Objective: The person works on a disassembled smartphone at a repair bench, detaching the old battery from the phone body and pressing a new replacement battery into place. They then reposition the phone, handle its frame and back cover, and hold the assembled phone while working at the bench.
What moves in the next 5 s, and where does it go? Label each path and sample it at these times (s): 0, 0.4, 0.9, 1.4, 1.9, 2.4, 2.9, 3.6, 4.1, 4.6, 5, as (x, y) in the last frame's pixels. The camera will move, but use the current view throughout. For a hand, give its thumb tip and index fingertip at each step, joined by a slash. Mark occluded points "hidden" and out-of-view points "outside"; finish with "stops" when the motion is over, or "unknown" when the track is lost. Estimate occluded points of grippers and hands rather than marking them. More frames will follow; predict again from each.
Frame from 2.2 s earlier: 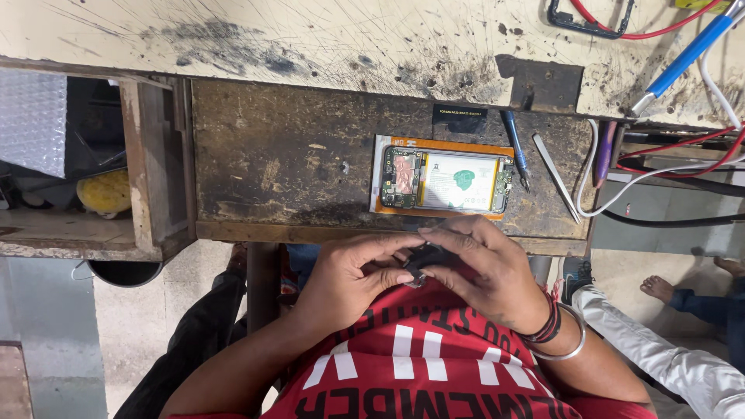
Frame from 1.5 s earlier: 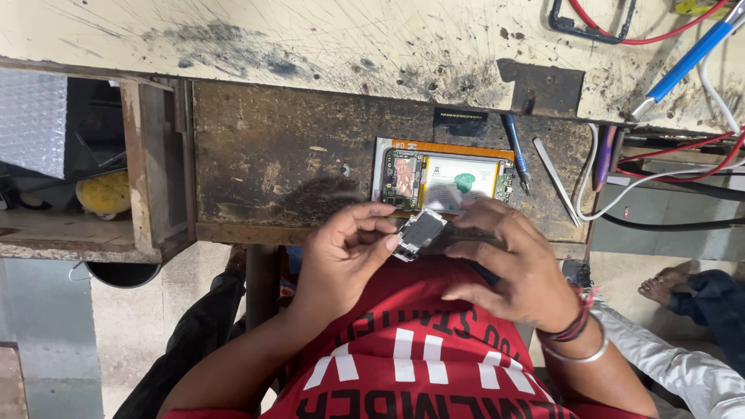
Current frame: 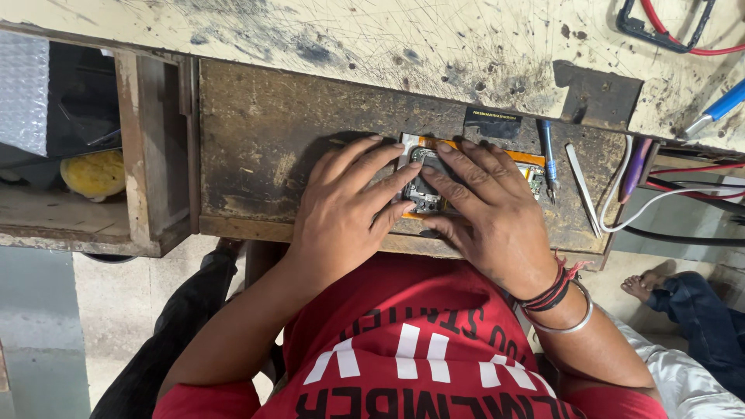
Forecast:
left hand: (410, 206)/(414, 167) (409, 206)/(414, 171) (409, 213)/(412, 166) (406, 213)/(415, 169) (409, 207)/(414, 166) (408, 207)/(416, 170) (382, 191)/(393, 171) (395, 208)/(413, 182) (409, 218)/(429, 182) (402, 206)/(422, 176) (397, 204)/(427, 174)
right hand: (427, 224)/(428, 171) (437, 207)/(427, 171) (433, 212)/(429, 165) (433, 208)/(426, 174) (434, 214)/(422, 174) (433, 217)/(421, 179) (427, 218)/(418, 179) (428, 221)/(426, 189) (438, 213)/(430, 193) (432, 218)/(432, 190) (512, 242)/(533, 211)

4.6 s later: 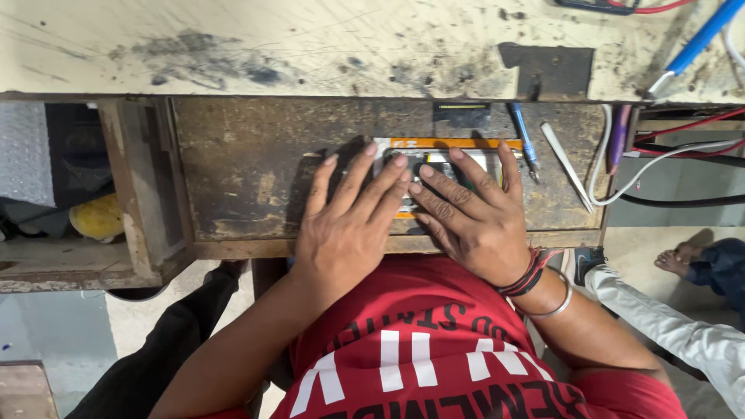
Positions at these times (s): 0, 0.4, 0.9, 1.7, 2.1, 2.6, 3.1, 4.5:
black phone frame with silver panel: (597, 3) (597, 3) (597, 3) outside outside (570, 1) (501, 94) outside
left hand: (388, 207)/(403, 175) (384, 206)/(408, 173) (383, 199)/(402, 172) (392, 199)/(405, 165) (396, 200)/(399, 170) (484, 195)/(471, 85) (427, 148)/(434, 84) (399, 219)/(408, 177)
right hand: (422, 215)/(415, 187) (506, 228)/(520, 194) (587, 205)/(601, 184) (608, 31)/(621, 22) (618, 50)/(643, 32) (566, 125)/(591, 108) (480, 216)/(486, 190) (557, 56)/outside

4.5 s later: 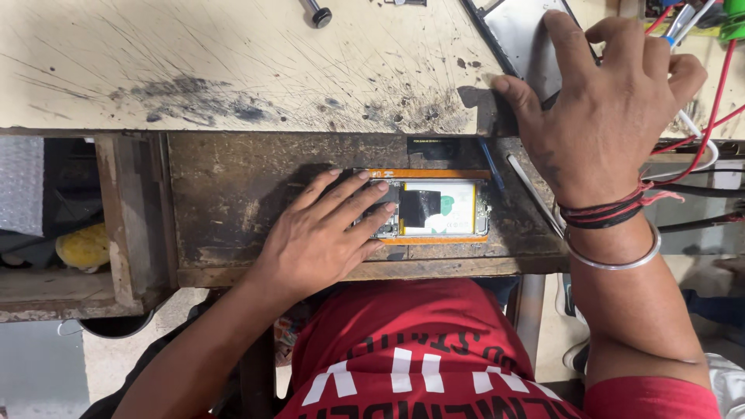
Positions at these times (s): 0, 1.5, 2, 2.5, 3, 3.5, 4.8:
opened smartphone: (425, 208) (410, 189) (383, 178) (378, 191) (377, 200) (376, 199) (382, 197)
left hand: (379, 248)/(387, 208) (397, 197)/(386, 152) (378, 167)/(380, 149) (366, 173)/(371, 159) (358, 180)/(361, 153) (361, 177)/(363, 152) (377, 171)/(378, 161)
right hand: (514, 101)/(564, 42) (446, 207)/(446, 185) (431, 203)/(418, 181) (426, 210)/(414, 197) (418, 224)/(407, 211) (415, 223)/(406, 210) (421, 219)/(410, 209)

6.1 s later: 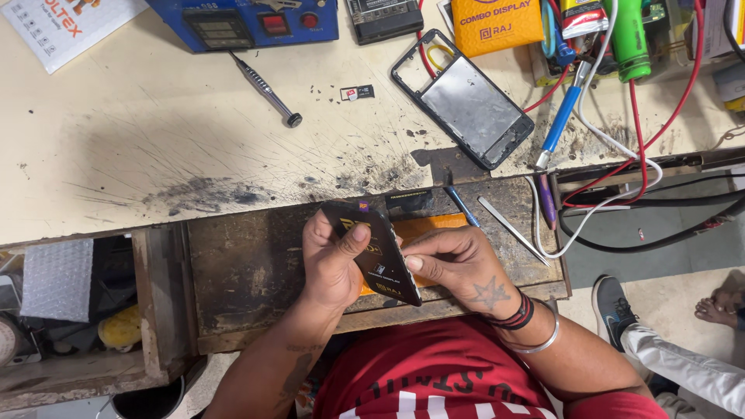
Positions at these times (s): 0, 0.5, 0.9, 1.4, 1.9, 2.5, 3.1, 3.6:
opened smartphone: (372, 249) (378, 250) (381, 251) (390, 246) (389, 245) (349, 260) (332, 273) (329, 269)
left hand: (362, 227)/(364, 217) (369, 228)/(369, 216) (374, 229)/(376, 217) (391, 227)/(388, 219) (392, 243)/(396, 224) (347, 269)/(342, 239) (324, 281)/(323, 246) (330, 278)/(321, 251)
right hand: (411, 264)/(401, 258) (416, 262)/(408, 256) (422, 262)/(414, 256) (417, 264)/(414, 248) (424, 263)/(420, 241) (657, 275)/(662, 270) (515, 196)/(517, 176) (521, 226)/(520, 218)

